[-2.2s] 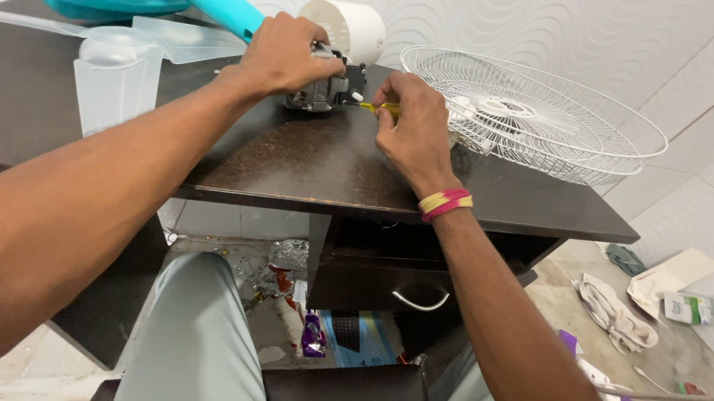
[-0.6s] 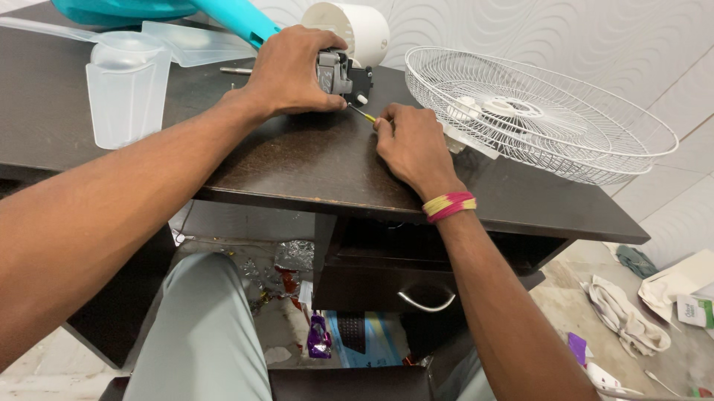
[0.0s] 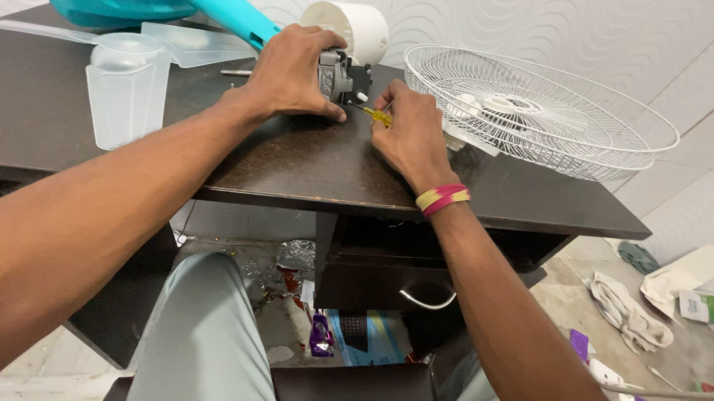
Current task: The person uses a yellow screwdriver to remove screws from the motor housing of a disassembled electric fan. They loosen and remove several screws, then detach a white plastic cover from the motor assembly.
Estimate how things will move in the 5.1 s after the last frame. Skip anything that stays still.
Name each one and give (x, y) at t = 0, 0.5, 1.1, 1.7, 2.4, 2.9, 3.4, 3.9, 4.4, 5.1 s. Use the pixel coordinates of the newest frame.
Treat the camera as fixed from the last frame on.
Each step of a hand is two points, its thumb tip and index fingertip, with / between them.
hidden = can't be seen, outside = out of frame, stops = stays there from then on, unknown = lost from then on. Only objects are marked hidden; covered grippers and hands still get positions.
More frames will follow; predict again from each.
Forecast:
yellow screwdriver: (377, 115) (376, 111) (372, 111) (375, 117) (380, 97) (375, 88) (378, 92) (372, 92) (377, 89) (386, 90)
left hand: (341, 116)/(341, 45) (337, 109)/(332, 48) (339, 104)/(328, 42) (339, 105)/(330, 42) (340, 105)/(329, 44) (340, 103)/(331, 40) (341, 109)/(333, 43) (338, 109)/(331, 43) (338, 101)/(331, 40) (352, 106)/(342, 40)
right hand: (379, 119)/(383, 107) (374, 110)/(374, 107) (376, 96)/(383, 106) (374, 127)/(376, 111) (355, 110)/(367, 114) (351, 96)/(359, 110) (352, 103)/(364, 115) (354, 104)/(362, 116) (353, 94)/(363, 106) (364, 97)/(370, 108)

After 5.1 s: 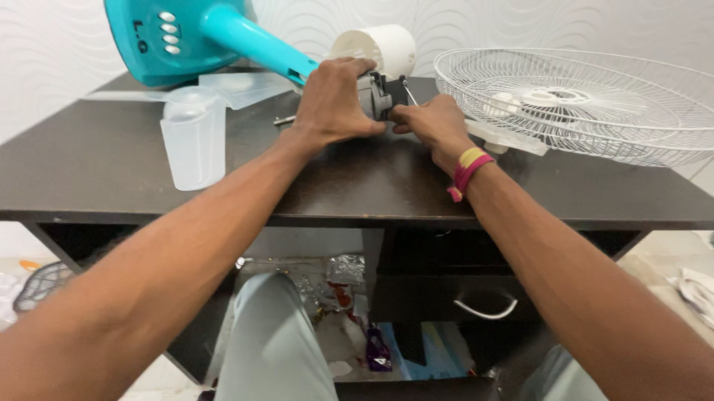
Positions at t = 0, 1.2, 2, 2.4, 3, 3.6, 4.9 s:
yellow screwdriver: (415, 102) (418, 117) (404, 136) (402, 134) (401, 139) (400, 132) (397, 133)
left hand: (385, 123)/(369, 65) (389, 126)/(376, 66) (373, 127)/(364, 71) (373, 126)/(365, 70) (372, 128)/(364, 71) stops
right hand: (395, 113)/(401, 122) (400, 124)/(413, 126) (409, 137)/(398, 123) (405, 135)/(401, 125) (401, 141)/(405, 136) (404, 131)/(406, 128) (400, 131)/(412, 134)

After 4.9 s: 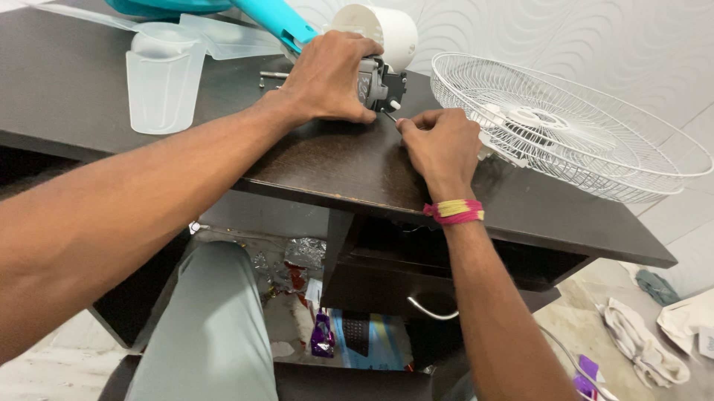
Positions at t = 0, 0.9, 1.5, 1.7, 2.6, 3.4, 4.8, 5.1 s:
yellow screwdriver: (398, 124) (406, 122) (410, 121) (411, 123) (398, 120) (400, 131) (378, 148) (378, 148)
right hand: (403, 122)/(413, 128) (396, 111)/(417, 128) (401, 117)/(411, 116) (400, 120)/(413, 117) (398, 109)/(414, 126) (390, 136)/(399, 124) (384, 108)/(392, 120) (387, 114)/(392, 123)

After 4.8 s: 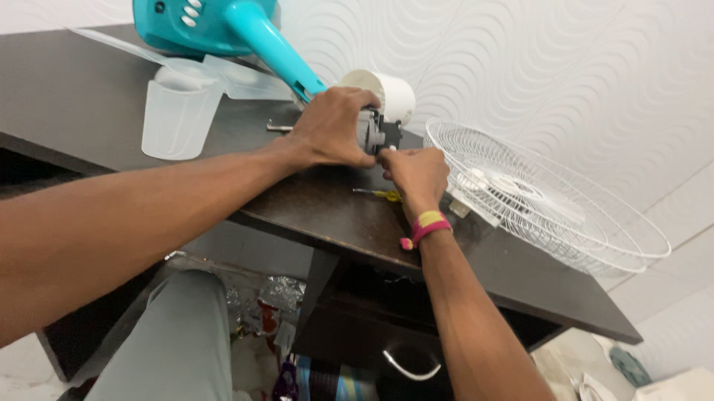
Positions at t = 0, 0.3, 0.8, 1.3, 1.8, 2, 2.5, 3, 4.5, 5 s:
grey metal fan motor with black gearbox: (368, 133) (366, 135) (363, 139) (364, 144) (363, 146) (364, 147) (362, 145) (366, 139) stops
left hand: (372, 157)/(371, 108) (376, 163)/(371, 107) (374, 172)/(373, 112) (367, 173)/(375, 117) (363, 175)/(376, 119) (365, 174)/(376, 120) (362, 174)/(378, 120) (362, 170)/(382, 116) (362, 165)/(384, 113) (361, 170)/(386, 108)
right hand: (384, 155)/(390, 167) (386, 161)/(390, 169) (375, 176)/(408, 150) (378, 182)/(399, 130) (384, 179)/(395, 141) (380, 179)/(396, 141) (380, 182)/(398, 143) (379, 173)/(403, 137) (378, 171)/(403, 133) (383, 165)/(410, 136)

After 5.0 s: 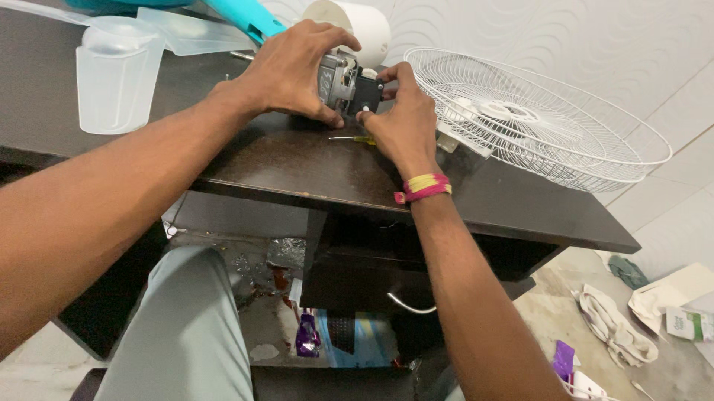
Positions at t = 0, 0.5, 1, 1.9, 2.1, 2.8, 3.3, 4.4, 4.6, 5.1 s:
yellow screwdriver: (356, 138) (356, 138) (356, 138) (356, 138) (356, 138) (356, 138) (356, 138) (387, 101) stops
left hand: (335, 123)/(353, 46) (335, 121)/(352, 43) (340, 103)/(345, 51) (343, 115)/(358, 57) (354, 112)/(360, 60) (351, 84)/(345, 48) (350, 94)/(345, 55) (338, 108)/(354, 69) stops
right hand: (359, 114)/(384, 77) (362, 118)/(387, 86) (362, 116)/(389, 83) (381, 110)/(387, 80) (382, 94)/(400, 84) (399, 118)/(391, 102) (402, 121)/(391, 107) (399, 90)/(397, 91) (396, 93)/(398, 90) (391, 93)/(394, 85)

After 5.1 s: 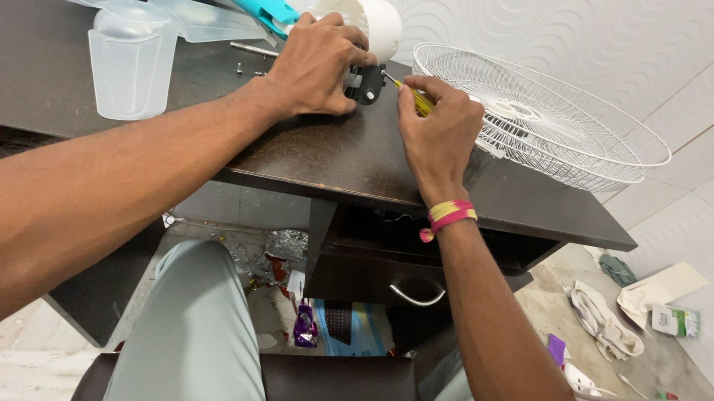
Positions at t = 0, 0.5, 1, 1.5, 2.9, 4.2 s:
right hand: (404, 85)/(407, 78) (402, 73)/(415, 81) (408, 91)/(411, 89) (415, 80)/(423, 77) (409, 85)/(417, 79) (411, 86)/(430, 70)

